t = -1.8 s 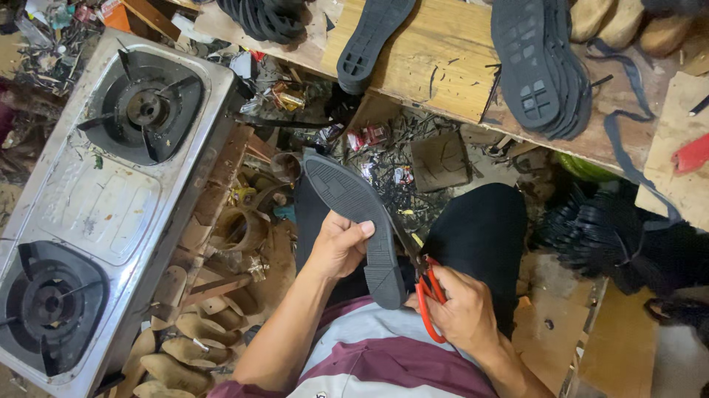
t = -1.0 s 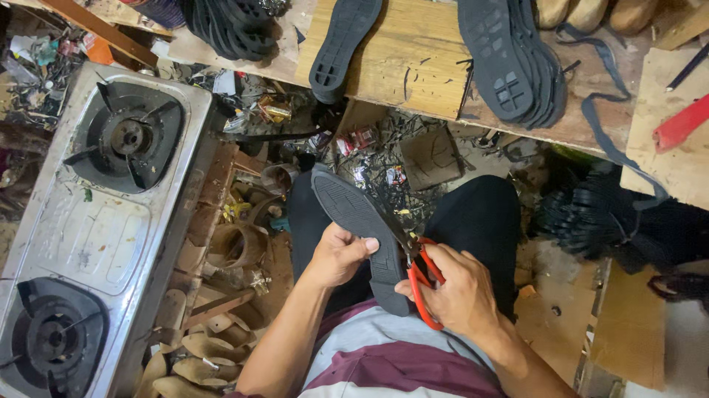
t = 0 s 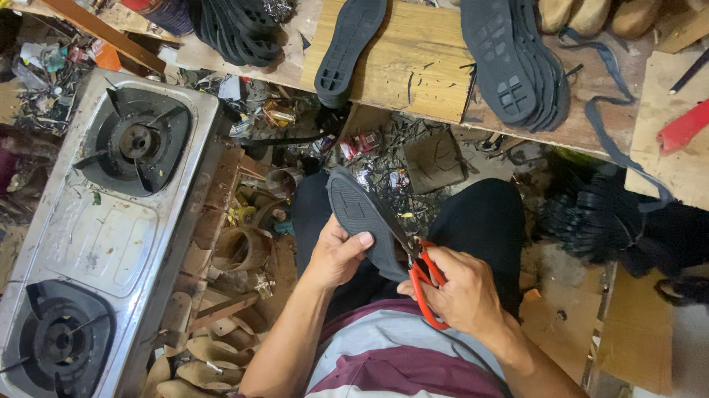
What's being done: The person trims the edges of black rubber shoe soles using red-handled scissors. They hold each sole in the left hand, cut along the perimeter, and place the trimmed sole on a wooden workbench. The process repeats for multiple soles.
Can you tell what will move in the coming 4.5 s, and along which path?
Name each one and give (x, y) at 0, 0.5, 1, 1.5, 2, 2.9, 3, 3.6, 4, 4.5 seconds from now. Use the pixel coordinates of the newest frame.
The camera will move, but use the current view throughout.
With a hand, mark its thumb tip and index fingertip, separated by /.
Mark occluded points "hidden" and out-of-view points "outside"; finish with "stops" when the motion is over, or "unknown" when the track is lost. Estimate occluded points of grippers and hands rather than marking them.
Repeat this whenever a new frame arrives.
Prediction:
red-handled scissors: (415, 258) (419, 258) (423, 256) (429, 257) (419, 251) (452, 281) (455, 272) (453, 214) (417, 249) (412, 259)
black rubber shoe sole: (366, 223) (370, 228) (377, 237) (365, 218) (377, 243) (362, 254) (361, 252) (400, 225) (326, 203) (326, 208)
left hand: (368, 235)/(366, 210) (372, 246)/(374, 214) (377, 252)/(385, 225) (354, 219)/(355, 208) (368, 240)/(372, 228) (355, 253)/(360, 248) (356, 252)/(362, 247) (386, 268)/(406, 251) (330, 213)/(333, 196) (328, 221)/(330, 204)
right hand: (397, 289)/(423, 266) (403, 293)/(425, 264) (406, 291)/(429, 264) (420, 287)/(427, 268) (403, 284)/(422, 251) (449, 314)/(468, 292) (451, 304)/(469, 282) (421, 245)/(427, 232) (406, 272)/(414, 257) (398, 296)/(416, 267)

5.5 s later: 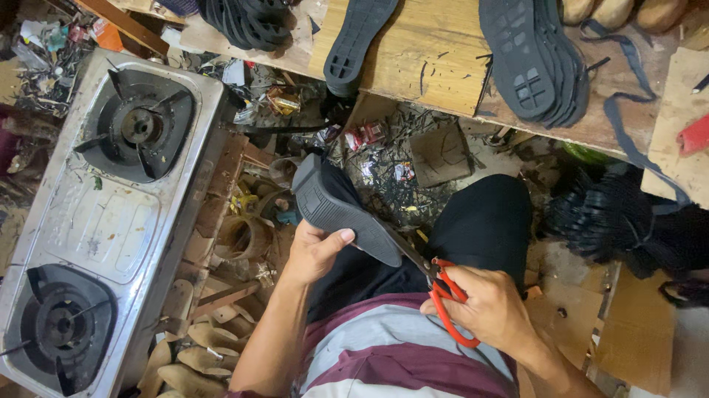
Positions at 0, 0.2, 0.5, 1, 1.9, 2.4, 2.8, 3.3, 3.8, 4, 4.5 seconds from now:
red-handled scissors: (434, 275) (433, 273) (438, 271) (435, 271) (421, 242) (433, 259) (451, 272) (452, 264) (437, 241) stops
black rubber shoe sole: (341, 216) (345, 216) (349, 218) (372, 228) (380, 217) (370, 229) (369, 235) (368, 225) (343, 233) (361, 253) (364, 258)
left hand: (350, 234)/(353, 218) (351, 235)/(356, 219) (356, 240)/(361, 226) (367, 222)/(362, 191) (367, 222)/(372, 199) (363, 237)/(372, 209) (360, 245)/(375, 211) (355, 239)/(364, 191) (312, 179)/(366, 171) (335, 191)/(387, 208) (346, 205)/(391, 218)
right hand: (422, 310)/(441, 286) (423, 305)/(441, 284) (425, 302)/(446, 285) (417, 290)/(439, 289) (402, 276)/(425, 237) (415, 298)/(442, 268) (437, 309)/(468, 285) (443, 300)/(468, 276) (422, 271)/(449, 245) (418, 266)/(446, 237) (424, 268)/(451, 252)

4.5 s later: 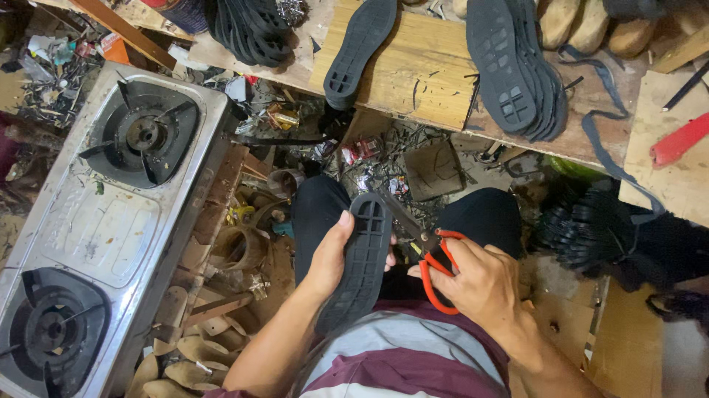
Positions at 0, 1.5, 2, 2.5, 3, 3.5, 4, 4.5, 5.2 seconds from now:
red-handled scissors: (428, 245) (423, 253) (419, 253) (420, 250) (440, 254) (444, 254) (433, 250) (433, 252) (436, 264)
black rubber shoe sole: (359, 263) (362, 33) stops
black rubber shoe sole: (498, 62) (498, 62) (504, 55) (464, 103) (363, 168) (381, 193) (379, 197) (380, 209) (383, 215)
left hand: (343, 212)/(386, 226) (361, 82)/(334, 64) (535, 109)/(489, 71) (460, 146)/(447, 96) (375, 188)/(373, 173) (366, 182)/(363, 151) (371, 199)/(365, 172) (371, 210)/(369, 184) (373, 213)/(370, 186)
right hand: (417, 274)/(443, 259) (410, 257)/(431, 264) (411, 259)/(427, 266) (411, 260)/(429, 263) (435, 269)/(431, 257) (426, 269)/(444, 266) (414, 279)/(438, 247) (412, 285)/(441, 261) (416, 290)/(442, 273)

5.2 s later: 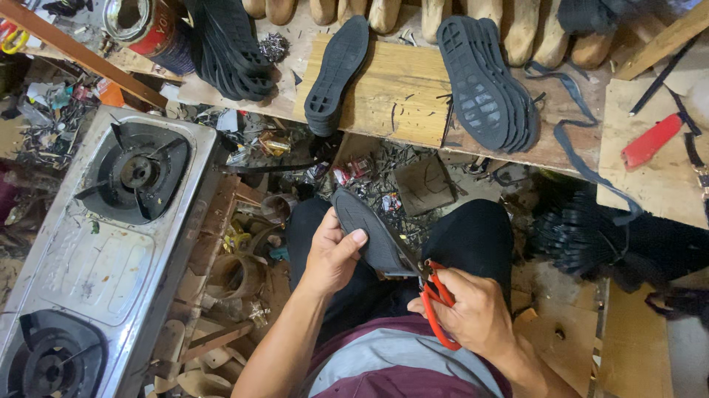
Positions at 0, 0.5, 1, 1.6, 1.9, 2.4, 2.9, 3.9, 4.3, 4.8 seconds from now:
red-handled scissors: (427, 279) (428, 274) (424, 266) (426, 269) (424, 260) (437, 274) (450, 288) (431, 253) (421, 265) (420, 272)
black rubber shoe sole: (371, 234) (375, 240) (374, 240) (373, 246) (376, 247) (366, 253) (363, 258) (339, 213) (337, 214) (333, 215)
left hand: (362, 233)/(358, 207) (367, 241)/(368, 218) (368, 242)/(370, 216) (366, 242)/(372, 221) (368, 246)/(376, 227) (361, 250)/(373, 232) (360, 259)/(376, 242) (351, 226)/(344, 202) (340, 226)/(330, 200) (339, 230)/(332, 208)
right hand: (409, 306)/(433, 287) (410, 302)/(432, 279) (406, 298)/(432, 274) (412, 295)/(430, 275) (410, 293)/(430, 260) (425, 312)/(446, 281) (444, 320)/(469, 299) (414, 274)/(425, 258) (407, 296)/(425, 267) (406, 303)/(425, 275)

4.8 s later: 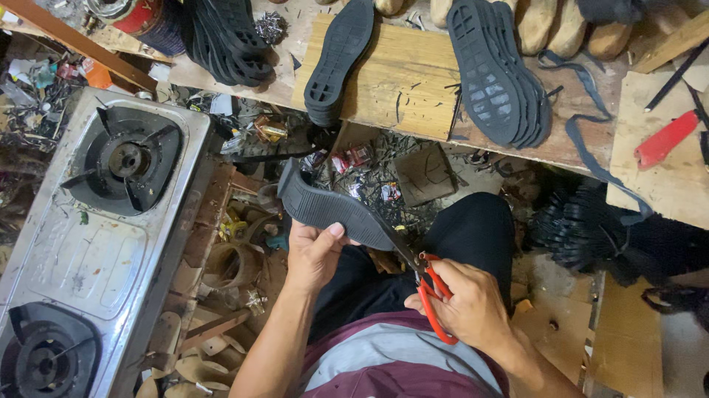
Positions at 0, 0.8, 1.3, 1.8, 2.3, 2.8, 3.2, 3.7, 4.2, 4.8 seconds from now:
red-handled scissors: (422, 271) (427, 266) (435, 269) (433, 255) (430, 260) (444, 268) (443, 271) (438, 257) (427, 239) (445, 248)
black rubber shoe sole: (332, 210) (335, 210) (376, 220) (361, 209) (369, 225) (367, 233) (367, 235) (334, 253) (351, 264) (336, 282)
left hand: (339, 226)/(332, 202) (344, 229)/(337, 201) (369, 238)/(378, 208) (353, 213)/(346, 175) (362, 232)/(359, 189) (353, 243)/(364, 210) (357, 244)/(362, 205) (300, 185)/(348, 169) (335, 201)/(382, 212) (337, 210)/(383, 212)
right hand: (406, 302)/(427, 273) (413, 300)/(433, 273) (420, 281)/(434, 276) (417, 278)/(433, 262) (412, 295)/(437, 268) (430, 306)/(451, 274) (433, 306)/(456, 280) (425, 281)/(447, 266) (420, 267)/(444, 244) (438, 284)/(460, 245)

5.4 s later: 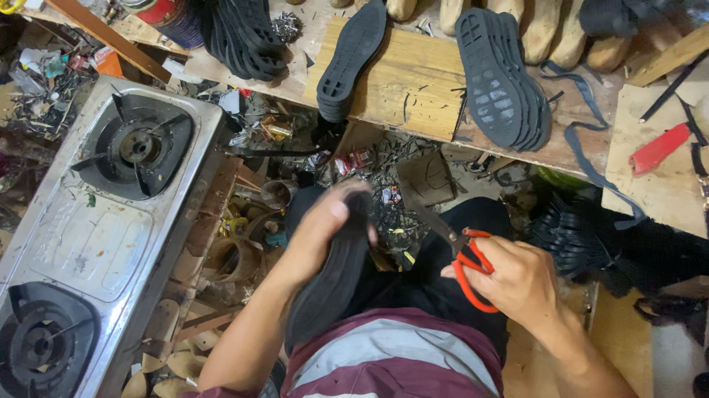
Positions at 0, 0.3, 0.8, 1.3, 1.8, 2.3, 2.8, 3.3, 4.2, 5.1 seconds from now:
red-handled scissors: (459, 245) (462, 247) (434, 250) (436, 252) (416, 262) (417, 258) (418, 258) (417, 258) (459, 243) (421, 258)
black rubber shoe sole: (333, 271) (320, 117) (331, 197) (357, 194) (349, 52) (352, 49) stops
black rubber shoe sole: (489, 78) (489, 78) (489, 78) (489, 78) (489, 78) (489, 78) (489, 78) (489, 78) (411, 177) (315, 189)
left hand: (334, 202)/(361, 185) (318, 188)/(321, 169) (376, 218)/(368, 205) (372, 220)/(375, 185) (333, 81)/(320, 61) (344, 99)/(331, 75) (352, 93)/(334, 66) (465, 158)/(470, 113) (378, 116)/(392, 118) (335, 215)/(329, 195)
right hand: (451, 271)/(472, 252) (449, 270)/(463, 256) (423, 276)/(449, 251) (428, 273)/(450, 263) (408, 274)/(427, 269) (409, 267)/(428, 270) (410, 267)/(429, 269) (409, 265)/(429, 269) (443, 245)/(438, 236) (411, 283)/(419, 267)

